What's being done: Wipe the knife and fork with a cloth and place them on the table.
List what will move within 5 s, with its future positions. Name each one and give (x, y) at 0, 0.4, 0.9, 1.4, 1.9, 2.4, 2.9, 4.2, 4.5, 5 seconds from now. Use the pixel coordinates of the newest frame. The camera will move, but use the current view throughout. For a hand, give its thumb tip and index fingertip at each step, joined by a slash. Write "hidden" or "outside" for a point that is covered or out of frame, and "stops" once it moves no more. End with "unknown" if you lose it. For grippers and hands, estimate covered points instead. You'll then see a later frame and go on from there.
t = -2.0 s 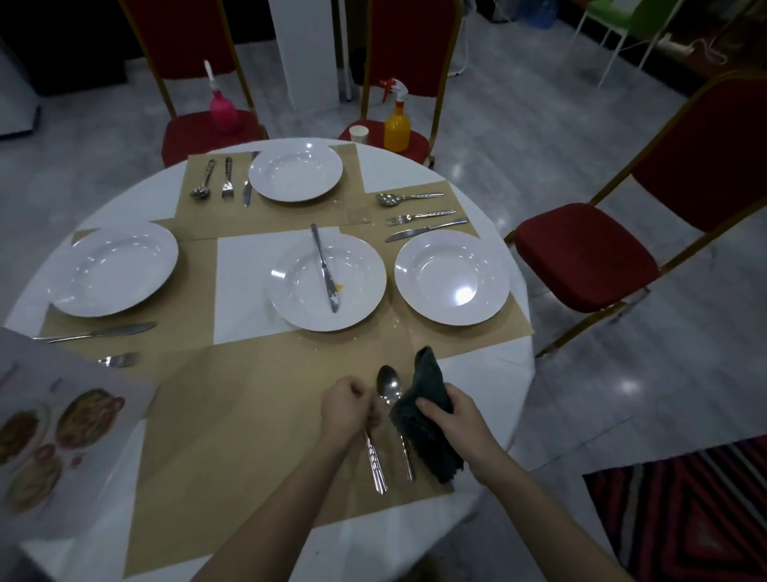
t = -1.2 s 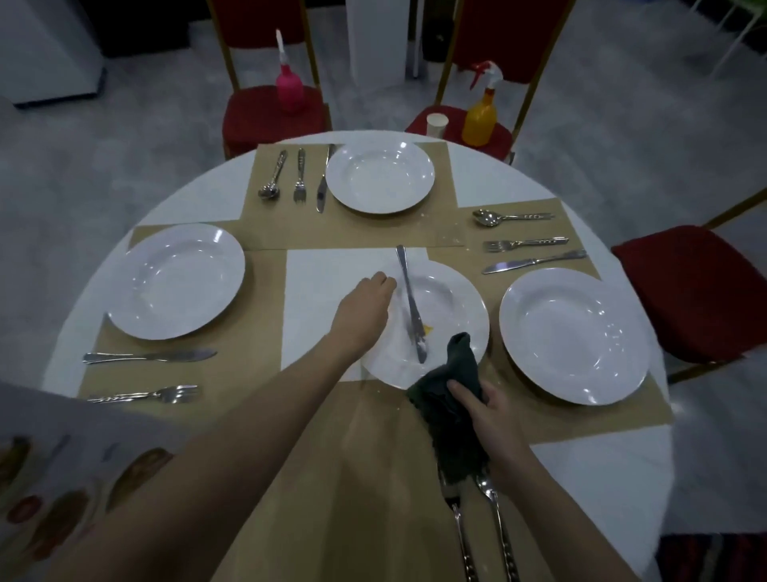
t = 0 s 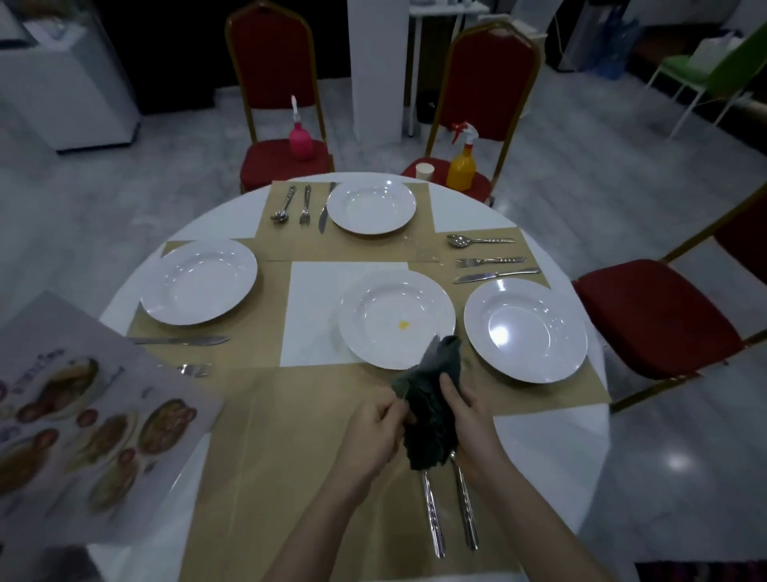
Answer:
dark green cloth: (429, 402) (421, 423) (424, 409) (415, 439) (404, 421) (400, 398) (425, 401) (445, 358) (444, 365) (436, 390)
silver table knife: (411, 390) (412, 434) (412, 424) (408, 396) (405, 396) (402, 373) (408, 408) (423, 388) (421, 402) (418, 420)
left hand: (403, 402)/(409, 427) (404, 459)/(415, 486) (398, 455)/(411, 486) (389, 435)/(398, 457) (394, 444)/(394, 475) (391, 418)/(395, 449) (404, 423)/(406, 457) (415, 432)/(421, 468) (405, 456)/(410, 494) (416, 461)/(415, 497)
right hand: (434, 372)/(419, 380) (418, 388)/(413, 389) (420, 372)/(418, 377) (413, 407)/(404, 411) (398, 401)/(396, 403) (397, 382)/(390, 385) (419, 372)/(416, 374) (447, 332)/(441, 338) (445, 335)/(441, 341) (432, 365)/(430, 362)

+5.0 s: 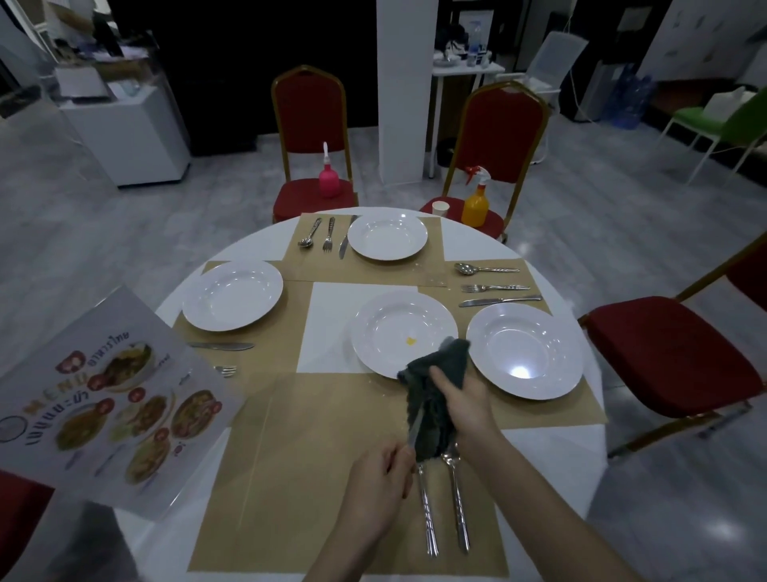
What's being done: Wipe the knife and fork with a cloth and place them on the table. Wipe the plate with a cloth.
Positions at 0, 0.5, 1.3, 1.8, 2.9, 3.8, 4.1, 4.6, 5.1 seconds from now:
dark green cloth: (431, 390) (431, 392) (479, 399) (454, 458) (445, 417) (389, 342) (419, 326) (407, 342) (395, 352)
silver table knife: (417, 422) (418, 420) (370, 456) (377, 477) (387, 476) stops
white plate: (404, 334) (404, 334) (404, 334) (404, 334) (404, 334) (395, 328) (388, 329) (372, 327) (372, 331)
left hand: (409, 447)/(406, 477) (408, 449)/(404, 478) (352, 513)/(357, 536) (373, 525)/(373, 550) (360, 417)/(359, 427) (360, 345)/(358, 344) (356, 353)/(357, 348) (342, 353)/(344, 344) (337, 354)/(337, 353)
right hand: (428, 367)/(427, 365) (429, 364)/(426, 368) (481, 374)/(481, 379) (454, 432)/(450, 441) (446, 405)/(443, 403) (395, 372)/(380, 351) (434, 352)/(419, 326) (422, 369)/(407, 341) (416, 366)/(390, 355)

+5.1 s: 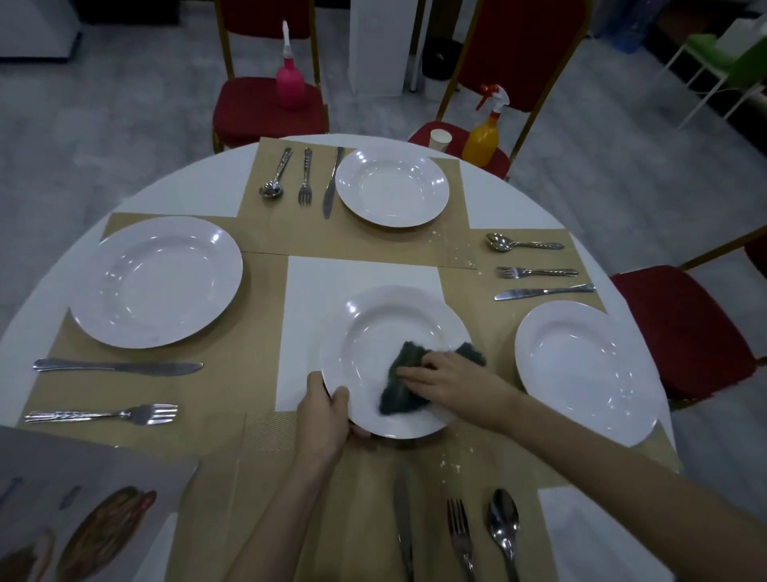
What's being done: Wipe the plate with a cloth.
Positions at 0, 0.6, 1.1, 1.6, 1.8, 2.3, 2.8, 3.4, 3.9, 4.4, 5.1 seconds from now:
dark green cloth: (417, 374) (436, 356) (442, 353) (421, 371) (448, 360) (460, 362) (415, 387) (450, 363) (423, 364) (432, 351) (402, 384)
right hand: (448, 396)/(411, 379) (467, 401)/(435, 368) (448, 381)/(434, 361) (448, 414)/(424, 381) (465, 396)/(452, 375) (484, 404)/(465, 373) (416, 411)/(417, 398) (464, 392)/(460, 387) (428, 370)/(438, 365) (426, 340)/(436, 338) (401, 367)/(404, 362)

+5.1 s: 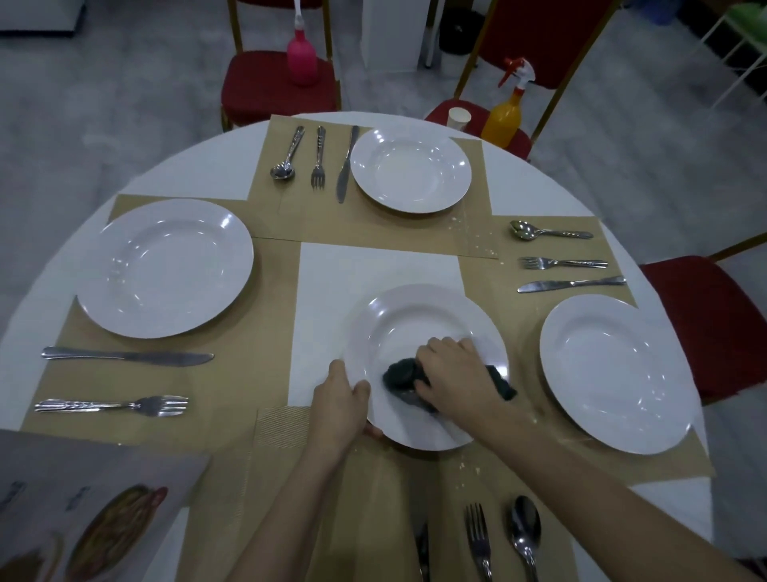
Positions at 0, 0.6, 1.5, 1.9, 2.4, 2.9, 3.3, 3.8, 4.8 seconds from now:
dark green cloth: (419, 380) (475, 357) (465, 353) (416, 387) (468, 350) (433, 420) (467, 350) (475, 414) (476, 366)
right hand: (419, 363)/(422, 358) (476, 357)/(479, 350) (468, 369)/(464, 360) (399, 395)/(392, 370) (475, 383)/(465, 350) (434, 447)/(422, 428) (484, 380)/(476, 368) (481, 398)/(474, 405) (492, 389)/(487, 356)

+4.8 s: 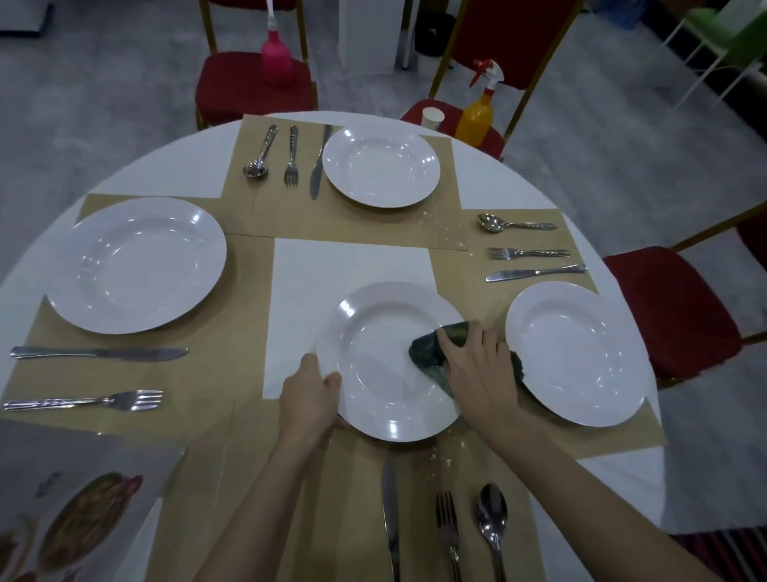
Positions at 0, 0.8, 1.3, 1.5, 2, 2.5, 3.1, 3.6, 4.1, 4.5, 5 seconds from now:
dark green cloth: (446, 352) (444, 365) (450, 363) (428, 348) (416, 416) (418, 417) (445, 446) (437, 549) (431, 568) outside outside
white plate: (394, 361) (398, 365) (398, 374) (390, 374) (402, 385) (453, 511) outside outside outside outside outside
left hand: (328, 371)/(321, 378) (331, 374)/(324, 378) (331, 378)/(325, 381) (331, 377)/(324, 376) (339, 394)/(337, 390) (364, 497)/(367, 482) (363, 563)/(368, 547) outside outside outside outside
right hand: (461, 373)/(456, 342) (459, 406)/(449, 382) (491, 407)/(475, 376) (440, 359)/(431, 336) (445, 472)/(426, 432) (426, 422)/(415, 414) (455, 462)/(443, 451) (452, 542)/(432, 529) (431, 538)/(417, 521) (413, 556)/(398, 540) outside

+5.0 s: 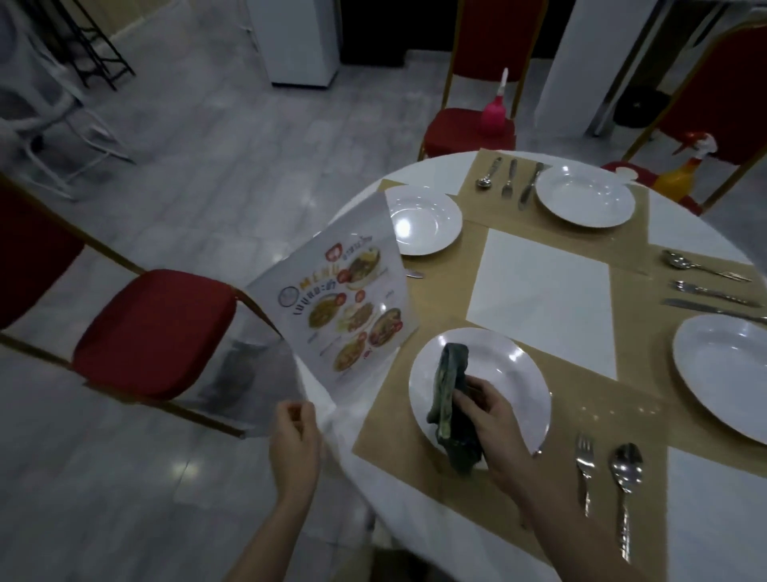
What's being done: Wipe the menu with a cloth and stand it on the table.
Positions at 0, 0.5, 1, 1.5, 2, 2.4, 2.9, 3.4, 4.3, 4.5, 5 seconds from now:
dark green cloth: (454, 406) (409, 382) (405, 386) (419, 314) (498, 258) (599, 246) (606, 289) (615, 329) (548, 330) (609, 285) (568, 414)
menu in clear stand: (343, 300) (333, 298) (312, 292) (379, 284) (531, 324) (592, 354) (578, 365) (557, 340) (594, 344) (602, 355) (574, 318)
left hand: (307, 406)/(310, 409) (320, 359)/(322, 354) (277, 341)/(288, 350) (311, 297)/(321, 316) (447, 317)/(457, 333) (497, 336)/(498, 362) (490, 352)/(496, 375) (468, 335)/(484, 356) (503, 336)/(521, 347) (509, 347)/(511, 372) (489, 325)/(496, 347)
right hand: (453, 389)/(451, 379) (409, 367)/(410, 355) (403, 368)/(406, 355) (424, 310)/(430, 284) (493, 280)/(496, 246) (603, 255)/(605, 228) (617, 298)/(618, 277) (626, 348)/(624, 323) (537, 356)/(529, 325) (620, 308)/(622, 277) (553, 434)/(545, 412)

